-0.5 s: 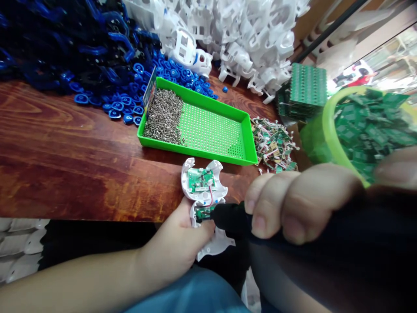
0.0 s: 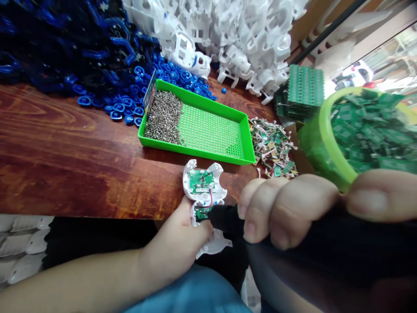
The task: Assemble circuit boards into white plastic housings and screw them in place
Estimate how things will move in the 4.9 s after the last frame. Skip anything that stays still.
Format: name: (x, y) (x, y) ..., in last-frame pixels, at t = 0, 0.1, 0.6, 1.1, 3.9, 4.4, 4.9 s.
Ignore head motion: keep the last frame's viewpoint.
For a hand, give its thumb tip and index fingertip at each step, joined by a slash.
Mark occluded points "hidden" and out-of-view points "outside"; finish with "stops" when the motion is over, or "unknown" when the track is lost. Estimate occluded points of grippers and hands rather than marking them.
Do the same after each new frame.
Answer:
black electric screwdriver: hidden (322, 226) (359, 91) (348, 83) outside hidden hidden
white housing with two wired boards: (206, 207) (206, 207) (206, 206) (206, 207) (224, 263) (248, 308) (243, 291)
left hand: (221, 216)/(222, 186) (221, 217)/(222, 190) (222, 218)/(217, 199) (222, 219)/(218, 200) outside/(239, 262) outside/(243, 254) outside/(238, 255)

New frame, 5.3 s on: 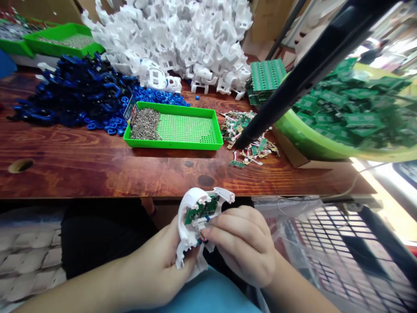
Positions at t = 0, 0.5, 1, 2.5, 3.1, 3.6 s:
white housing with two wired boards: (198, 230) (199, 228) (194, 225) (208, 235) (204, 220) (209, 218)
left hand: (198, 246)/(207, 213) (201, 243)/(208, 211) (198, 244)/(208, 210) (184, 257)/(214, 213) (188, 243)/(187, 189) (190, 238)/(175, 182)
right hand: (218, 238)/(204, 229) (219, 234)/(207, 228) (217, 235)/(204, 225) (226, 229)/(232, 240) (216, 232)/(215, 210) (229, 235)/(224, 213)

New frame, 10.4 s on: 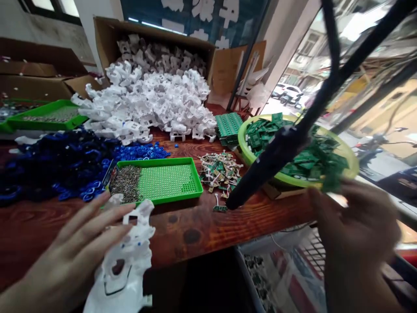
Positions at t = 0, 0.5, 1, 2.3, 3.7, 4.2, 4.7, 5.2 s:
white plastic housing: (127, 259) (146, 288) (141, 263) (130, 296) (127, 295) (128, 300) (133, 311) (133, 301)
green circuit board: hidden (160, 240) (152, 234) (136, 257) (132, 262) (134, 259) (139, 275) (136, 283)
left hand: (106, 242)/(130, 226) (142, 275)/(149, 252) (142, 304)/(123, 229) (122, 275)/(136, 243) (132, 273)/(138, 248) (129, 271)/(136, 249) (132, 287)/(136, 259) (129, 301)/(135, 270)

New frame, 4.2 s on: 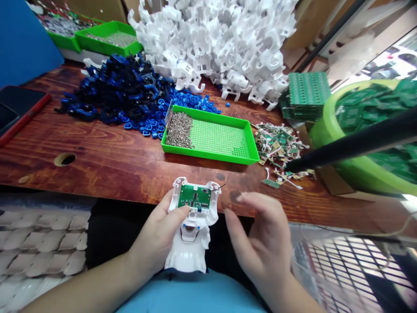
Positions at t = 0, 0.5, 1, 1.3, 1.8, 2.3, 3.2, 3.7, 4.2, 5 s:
white plastic housing: (192, 224) (198, 234) (196, 227) (162, 229) (121, 237) (118, 239) (166, 223) (177, 201) (186, 203) (197, 218)
green circuit board: (195, 197) (201, 210) (198, 215) (167, 197) (128, 203) (124, 204) (164, 193) (174, 177) (180, 179) (191, 189)
small blue plastic button: hidden hidden hidden hidden hidden hidden (202, 180) (203, 181) (198, 213) (199, 224)
left hand: (193, 204)/(194, 189) (197, 217)/(195, 196) (192, 225)/(195, 205) (160, 213)/(165, 184) (118, 230)/(134, 196) (93, 253)/(135, 197) (155, 222)/(165, 192) (176, 197)/(172, 174) (195, 233)/(181, 180) (207, 239)/(195, 188)
right hand: (231, 213)/(238, 195) (208, 221)/(211, 202) (199, 214)/(209, 209) (198, 182)/(196, 175) (147, 121)/(147, 125) (140, 124)/(144, 125) (210, 178)/(200, 176) (209, 179)/(206, 181) (212, 214)/(206, 210) (209, 225)/(204, 224)

